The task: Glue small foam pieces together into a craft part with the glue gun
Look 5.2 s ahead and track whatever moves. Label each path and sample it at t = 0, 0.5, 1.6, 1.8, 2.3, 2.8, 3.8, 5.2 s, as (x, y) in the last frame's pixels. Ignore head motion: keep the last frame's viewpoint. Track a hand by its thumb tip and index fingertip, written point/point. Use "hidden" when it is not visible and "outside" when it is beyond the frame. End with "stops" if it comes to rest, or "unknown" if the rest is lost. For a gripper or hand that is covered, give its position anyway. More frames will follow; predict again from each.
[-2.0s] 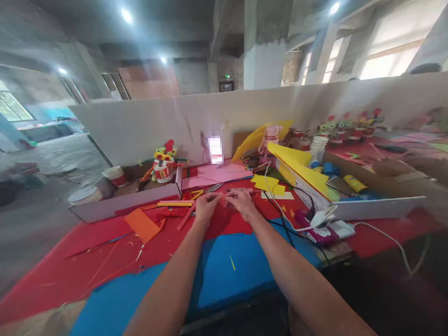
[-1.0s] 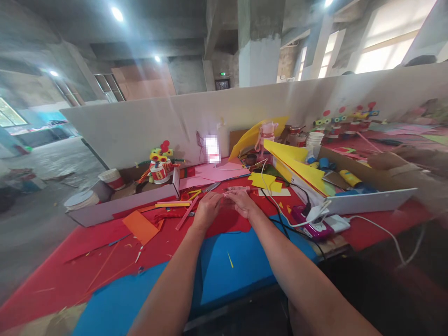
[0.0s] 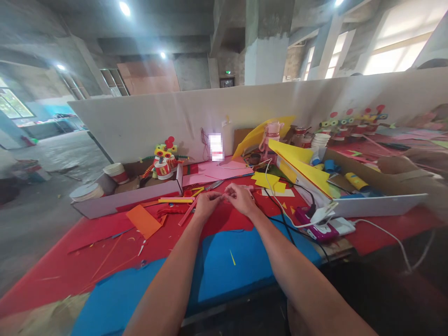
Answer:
scissors with red and yellow handles: (210, 188) (210, 188) (210, 188) (210, 188) (210, 188) (210, 188) (208, 186) (198, 178)
left hand: (227, 197)/(226, 198) (224, 194)/(223, 194) (225, 194)/(225, 196) (225, 195)/(224, 199) (225, 195)/(224, 199) (218, 191)/(219, 196) (202, 196)/(206, 187) (201, 190)/(199, 180)
right hand: (224, 196)/(225, 194) (223, 193)/(222, 191) (224, 194)/(226, 194) (223, 195)/(226, 195) (223, 194)/(224, 195) (222, 190)/(224, 192) (223, 187)/(225, 190) (225, 185)/(226, 187)

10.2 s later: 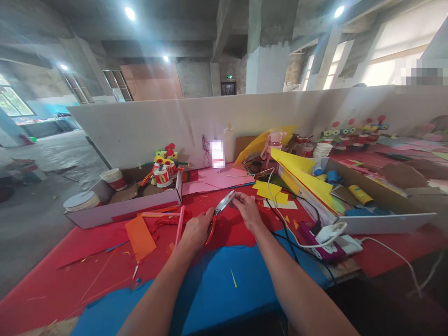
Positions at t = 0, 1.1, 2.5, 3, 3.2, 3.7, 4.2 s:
scissors with red and yellow handles: (215, 213) (208, 214) hidden (206, 203) stops
pink foam sheet: (198, 187) (198, 187) (198, 187) (203, 183) (205, 182) (208, 179) (198, 183)
left hand: (210, 221)/(213, 214) (205, 223)/(206, 220) (213, 205)/(215, 198) unknown
right hand: (231, 198)/(231, 198) (235, 197)/(236, 193) (227, 198)/(221, 204) (226, 198)/(220, 204) (226, 198)/(220, 204) (228, 198)/(220, 203) (234, 194)/(223, 199)

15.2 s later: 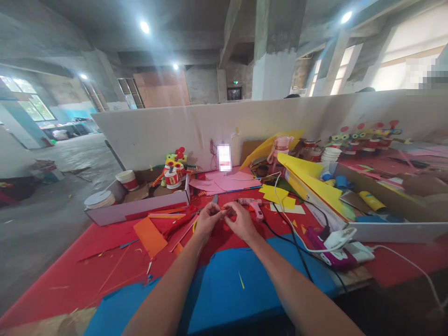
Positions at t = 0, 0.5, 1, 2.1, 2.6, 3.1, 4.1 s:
pink glue gun: (254, 203) (254, 203) (254, 203) (254, 203) (254, 203) (251, 201) (245, 197)
left hand: (227, 211)/(220, 212) (226, 211)/(222, 212) (225, 212)/(221, 209) (225, 212)/(224, 209) (225, 212)/(223, 209) (220, 209)/(219, 207) (217, 207)/(215, 206)

